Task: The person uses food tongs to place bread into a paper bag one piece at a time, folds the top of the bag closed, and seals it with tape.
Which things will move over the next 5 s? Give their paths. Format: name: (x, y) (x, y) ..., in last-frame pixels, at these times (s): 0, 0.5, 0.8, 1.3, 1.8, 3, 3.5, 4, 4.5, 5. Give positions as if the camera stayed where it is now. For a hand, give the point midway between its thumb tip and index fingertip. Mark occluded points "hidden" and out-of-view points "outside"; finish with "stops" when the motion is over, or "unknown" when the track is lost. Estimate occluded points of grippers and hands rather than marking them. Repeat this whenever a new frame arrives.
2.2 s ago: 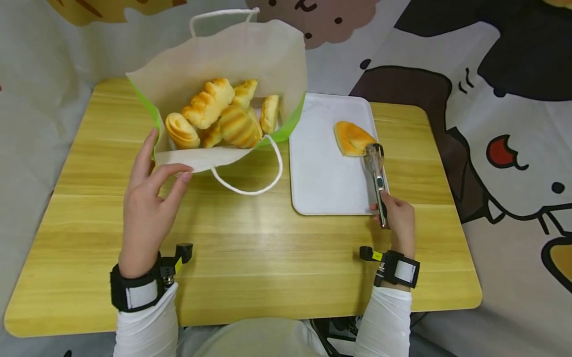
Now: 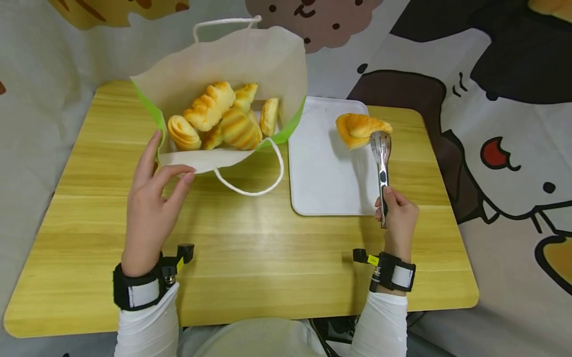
metal food tongs: (382, 177) (410, 168) (428, 157) (399, 146) (336, 144) (296, 119) (310, 111) (321, 114) (337, 135) (300, 171)
flat triangular bread: (361, 129) (392, 104) (409, 77) (354, 52) (273, 70) (230, 82) (249, 102) stops
right hand: (387, 187) (411, 186) (425, 184) (403, 178) (349, 175) (311, 139) (324, 133) (336, 132) (346, 153) (316, 182)

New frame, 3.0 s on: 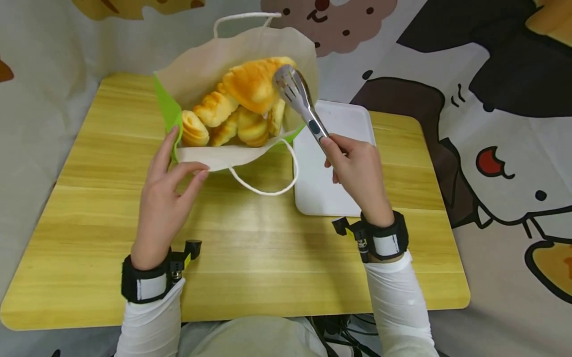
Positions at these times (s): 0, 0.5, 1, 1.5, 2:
metal food tongs: (311, 121) (326, 114) (336, 117) (349, 138) (308, 172)
flat triangular bread: (256, 83) (275, 103) stops
right hand: (325, 142) (338, 136) (349, 136) (357, 156) (324, 183)

